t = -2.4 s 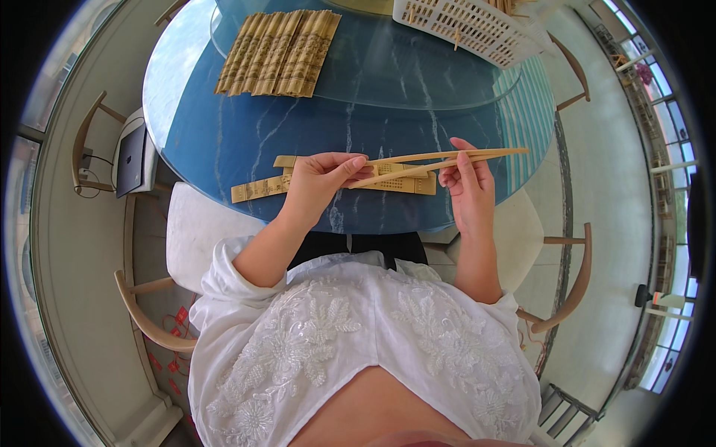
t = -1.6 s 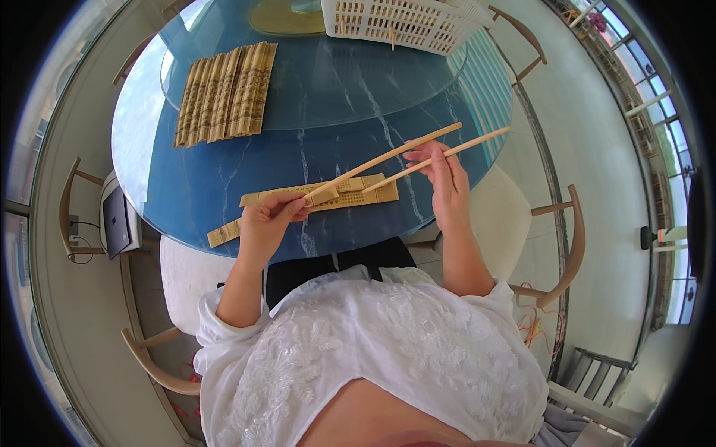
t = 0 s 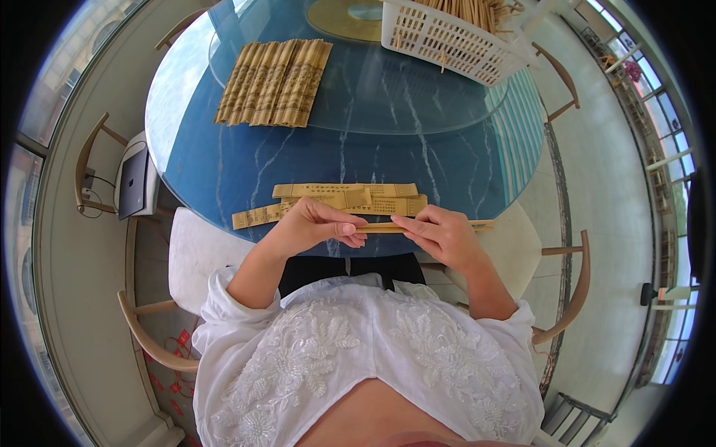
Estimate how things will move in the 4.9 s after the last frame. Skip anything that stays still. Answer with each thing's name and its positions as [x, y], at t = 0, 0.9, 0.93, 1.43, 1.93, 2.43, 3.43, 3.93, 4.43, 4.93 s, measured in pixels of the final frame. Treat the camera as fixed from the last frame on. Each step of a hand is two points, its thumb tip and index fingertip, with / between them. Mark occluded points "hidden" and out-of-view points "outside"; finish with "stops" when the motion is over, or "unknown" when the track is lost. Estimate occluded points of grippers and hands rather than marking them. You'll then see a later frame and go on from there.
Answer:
pair of wooden chopsticks: [412, 227] [432, 210] [432, 209] [432, 208] [430, 209] [417, 211] [377, 231] [351, 226] [342, 226] [337, 226]
printed brown paper chopstick sleeve: [300, 208] [297, 211] [297, 210] [295, 207] [296, 211] [311, 192] [291, 203] [251, 189] [269, 189] [276, 205]
left hand: [352, 228]/[364, 221] [358, 204]/[361, 195] [358, 203]/[361, 195] [361, 202]/[361, 197] [364, 207]/[361, 201] [362, 225]/[360, 218] [326, 215]/[334, 206] [283, 205]/[296, 196] [317, 216]/[329, 208] [277, 210]/[293, 211]
right hand: [409, 235]/[394, 219] [417, 212]/[408, 199] [417, 211]/[407, 199] [413, 210]/[405, 198] [410, 211]/[398, 200] [393, 212]/[390, 196] [374, 239]/[375, 206] [413, 253]/[402, 243] [383, 253]/[373, 243] [398, 255]/[386, 245]

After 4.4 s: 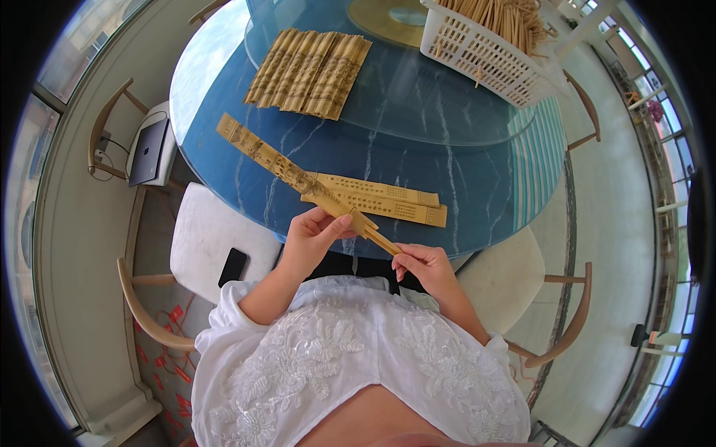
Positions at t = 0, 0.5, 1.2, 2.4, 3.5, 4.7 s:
printed brown paper chopstick sleeve: [295, 177] [302, 194] [332, 203] [369, 231] hidden hidden
left hand: [339, 211]/[351, 205] [300, 199]/[315, 202] [329, 206]/[343, 223] [304, 233]/[312, 232] [280, 95]/[279, 99] [288, 107]/[293, 111]
right hand: [398, 257]/[388, 246] [411, 261]/[400, 250] [414, 268]/[401, 250] [463, 222]/[455, 214] [468, 168]/[468, 157] [482, 43]/[486, 58]

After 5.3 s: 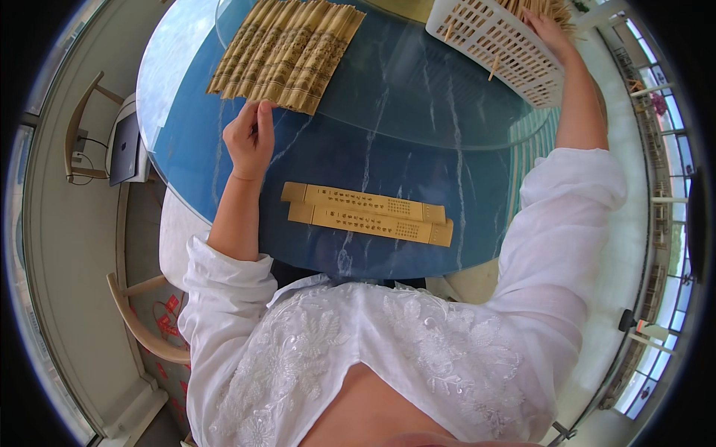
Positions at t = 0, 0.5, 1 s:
pair of wooden chopsticks: hidden [436, 175] [441, 214]
left hand: [266, 100]/[272, 103] [300, 112]/[310, 115] [351, 224]/[361, 215]
right hand: [528, 16]/[527, 18] [436, 167]/[438, 162] [440, 210]/[436, 202]

